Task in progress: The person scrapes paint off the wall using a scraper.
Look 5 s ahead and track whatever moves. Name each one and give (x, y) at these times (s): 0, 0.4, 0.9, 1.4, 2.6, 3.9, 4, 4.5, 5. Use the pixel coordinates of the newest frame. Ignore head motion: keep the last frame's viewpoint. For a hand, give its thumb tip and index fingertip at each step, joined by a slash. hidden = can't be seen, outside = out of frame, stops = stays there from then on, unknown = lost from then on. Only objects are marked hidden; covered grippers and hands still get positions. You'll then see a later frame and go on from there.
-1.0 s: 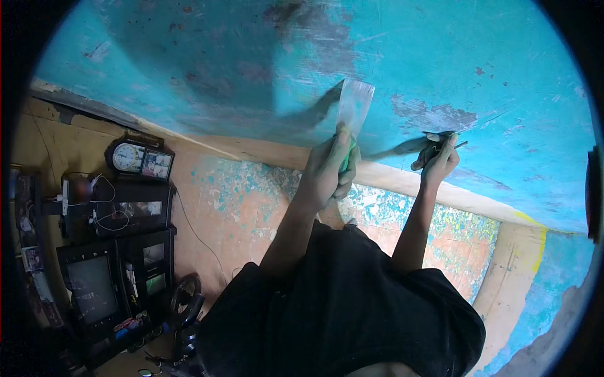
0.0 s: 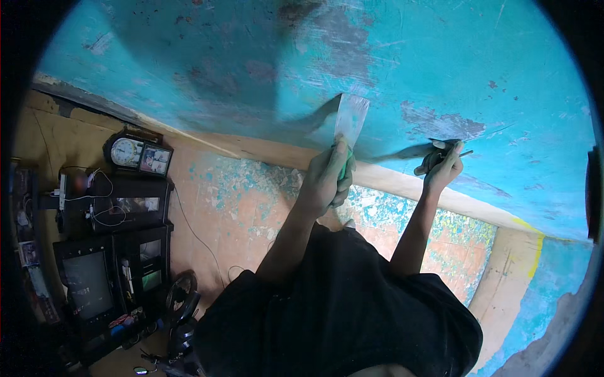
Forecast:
metal paint scraper with green handle: (349, 130) (350, 119) (344, 127) (349, 113) (336, 123) (345, 117) (345, 117) (339, 108) (337, 120)
left hand: (340, 140)/(354, 168) (339, 130)/(352, 162) (336, 136)/(350, 165) (335, 128)/(349, 158) (328, 134)/(343, 162) (334, 130)/(348, 162) (333, 131)/(349, 163) (327, 120)/(347, 152) (327, 131)/(344, 164)

